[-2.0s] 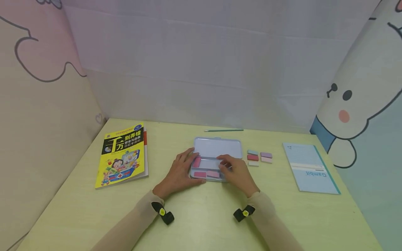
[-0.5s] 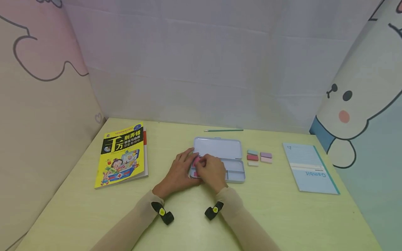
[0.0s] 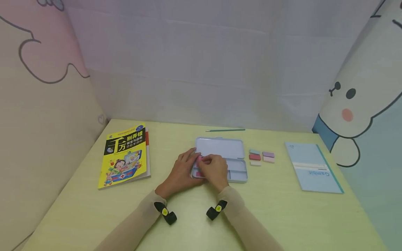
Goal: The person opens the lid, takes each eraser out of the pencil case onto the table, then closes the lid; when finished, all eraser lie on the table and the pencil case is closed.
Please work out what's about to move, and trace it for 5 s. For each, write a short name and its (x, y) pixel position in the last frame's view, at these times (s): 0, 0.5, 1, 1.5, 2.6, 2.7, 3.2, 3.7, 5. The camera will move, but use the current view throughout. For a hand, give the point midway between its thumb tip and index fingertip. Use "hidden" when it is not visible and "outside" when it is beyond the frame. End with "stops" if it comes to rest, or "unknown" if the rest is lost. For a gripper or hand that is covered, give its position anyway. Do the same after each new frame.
pink eraser: (200, 160) (208, 161) (227, 163) (243, 165) (268, 167) (268, 167) (267, 166) hidden (268, 166)
right hand: (199, 160) (209, 160) (230, 162) (246, 163) (270, 165) (270, 165) (270, 161) (258, 162) (225, 173)

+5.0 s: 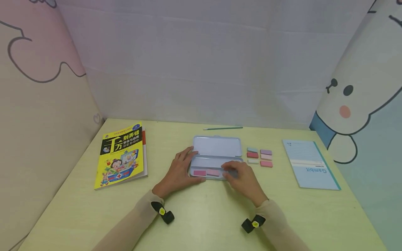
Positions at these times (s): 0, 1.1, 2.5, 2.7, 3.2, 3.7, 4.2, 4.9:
pale pink eraser: (213, 173) (212, 173) (214, 172) (219, 172) (237, 170) (251, 171) stops
right hand: (223, 171) (217, 174) (218, 173) (224, 172) (243, 169) (257, 169) (259, 168) (252, 163)

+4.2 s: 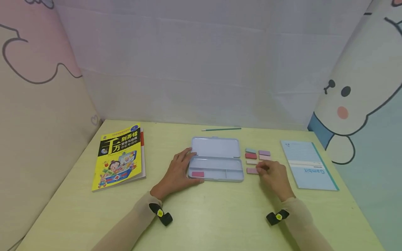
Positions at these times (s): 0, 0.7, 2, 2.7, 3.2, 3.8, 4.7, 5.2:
dark pink eraser: (198, 174) (198, 174) (198, 174) (198, 174) (198, 174) (198, 174) (207, 169) (231, 168)
right hand: (257, 169) (250, 164) (208, 174) (201, 174) (200, 176) (200, 175) (210, 168) (234, 165)

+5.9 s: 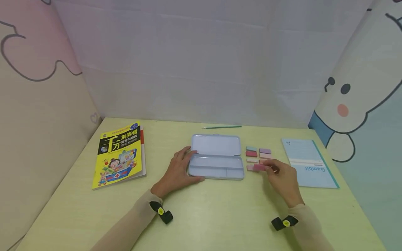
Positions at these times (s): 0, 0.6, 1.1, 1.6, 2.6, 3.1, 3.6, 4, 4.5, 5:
right hand: (264, 165) (271, 168) (269, 169) (271, 164) (250, 147) (240, 140) (236, 138) (237, 136) (242, 136) (242, 148)

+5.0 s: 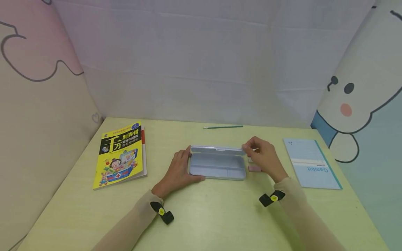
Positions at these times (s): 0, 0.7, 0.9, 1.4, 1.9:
pale blue pencil case lid: (218, 149) (218, 162) stops
right hand: (243, 148) (236, 163) (236, 165) stops

